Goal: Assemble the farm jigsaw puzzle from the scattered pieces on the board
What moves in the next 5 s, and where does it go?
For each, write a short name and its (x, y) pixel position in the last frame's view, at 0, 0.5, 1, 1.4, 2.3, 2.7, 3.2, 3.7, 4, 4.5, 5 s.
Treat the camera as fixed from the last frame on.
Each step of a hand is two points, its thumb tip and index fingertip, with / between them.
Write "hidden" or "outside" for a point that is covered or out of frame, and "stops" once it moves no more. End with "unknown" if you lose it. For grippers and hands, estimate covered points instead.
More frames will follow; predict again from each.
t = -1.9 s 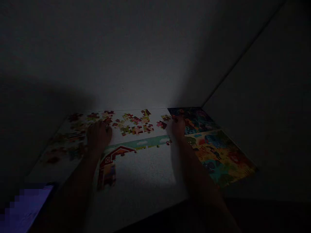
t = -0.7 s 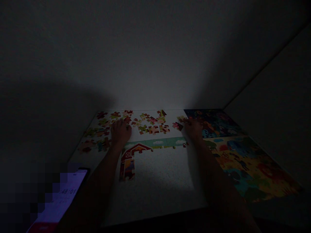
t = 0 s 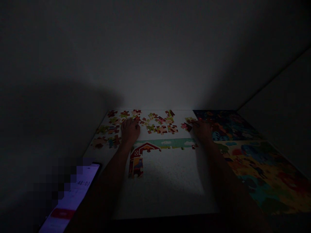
left hand: (137, 125)/(138, 120) (133, 123)/(138, 120) (131, 123)/(137, 123) (133, 124)/(138, 124) (134, 124)/(137, 125) (134, 124)/(138, 125) (134, 125)/(138, 125) (135, 125)/(139, 126) (141, 127)/(145, 127) (151, 132)/(151, 129) (151, 133)/(153, 131)
right hand: (194, 125)/(191, 122) (192, 125)/(191, 123) (193, 125)/(193, 124) (201, 124)/(198, 120) (192, 123)/(192, 123) (191, 124)/(192, 123) (192, 123)/(193, 124) (186, 126)/(188, 125) (183, 125)/(187, 125) (184, 126)/(187, 124) (187, 126)/(187, 124)

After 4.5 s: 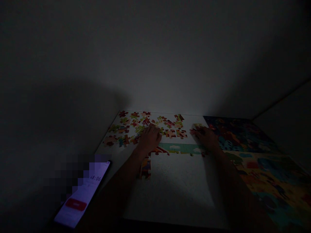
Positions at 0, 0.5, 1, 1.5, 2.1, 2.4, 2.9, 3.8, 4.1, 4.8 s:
left hand: (159, 135)/(160, 131) (160, 135)/(161, 133) (159, 135)/(162, 133) (156, 134)/(161, 131) (144, 129)/(152, 125) (145, 129)/(151, 126) (149, 131)/(154, 128) (165, 141)/(168, 139) (165, 141)/(168, 139) (167, 143)/(167, 141)
right hand: (193, 131)/(197, 130) (196, 131)/(197, 130) (195, 129)/(194, 129) (174, 123)/(173, 122) (170, 124)/(170, 125) (171, 124)/(170, 124) (176, 125)/(173, 121) stops

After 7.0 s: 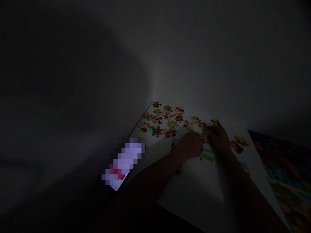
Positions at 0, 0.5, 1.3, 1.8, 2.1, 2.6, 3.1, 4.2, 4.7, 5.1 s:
left hand: (202, 145)/(201, 142) (202, 145)/(201, 142) (203, 145)/(203, 141) (191, 132)/(192, 133) (178, 123)/(179, 121) (177, 127)/(174, 120) (176, 126)/(170, 118) (181, 128)/(184, 124) (183, 130)/(188, 128) (186, 133)/(191, 131)

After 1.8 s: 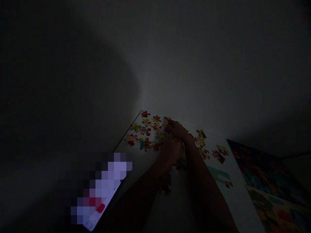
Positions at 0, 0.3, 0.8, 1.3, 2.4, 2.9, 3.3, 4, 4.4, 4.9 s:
left hand: (179, 144)/(180, 145) (167, 136)/(168, 133) (166, 139)/(163, 132) (165, 138)/(159, 129) (170, 140)/(173, 136) (172, 142)/(176, 139) (175, 145)/(179, 143) stops
right hand: (167, 127)/(166, 122) (165, 127)/(165, 122) (170, 126)/(167, 124) (184, 125)/(181, 120) (185, 134)/(186, 129) (187, 129)/(188, 128) (188, 127)/(190, 126) (189, 129)/(188, 127) (207, 125)/(202, 121) (211, 136)/(207, 133)

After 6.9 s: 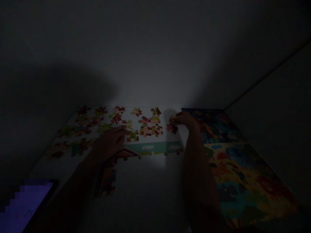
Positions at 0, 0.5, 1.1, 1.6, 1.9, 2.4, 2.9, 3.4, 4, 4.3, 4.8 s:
green and brown puzzle piece: (173, 120) (169, 120) (168, 116) stops
left hand: (123, 136)/(129, 133) (123, 136)/(129, 134) (123, 136)/(129, 133) (123, 135)/(129, 133) (122, 135)/(130, 132) (98, 172)/(112, 159) (91, 212)/(104, 194) (89, 212)/(102, 196) (92, 210)/(102, 192) stops
right hand: (172, 120)/(173, 116) (171, 117)/(169, 116) (171, 118)/(169, 112) (172, 119)/(170, 111) (173, 117)/(173, 111) (175, 117)/(174, 113) (176, 126)/(173, 126) (175, 133)/(172, 128) (175, 131)/(176, 124) (171, 131)/(171, 125) (159, 133)/(160, 128)

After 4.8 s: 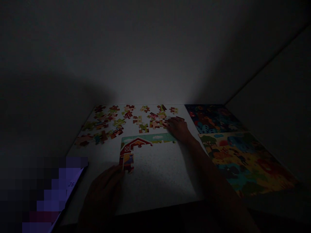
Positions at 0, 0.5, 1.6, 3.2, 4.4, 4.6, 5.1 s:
right hand: (166, 126)/(166, 121) (166, 126)/(167, 122) (152, 118)/(156, 115) (153, 121)/(156, 116) (123, 126)/(127, 121) (125, 127)/(131, 121) (118, 133)/(121, 126)

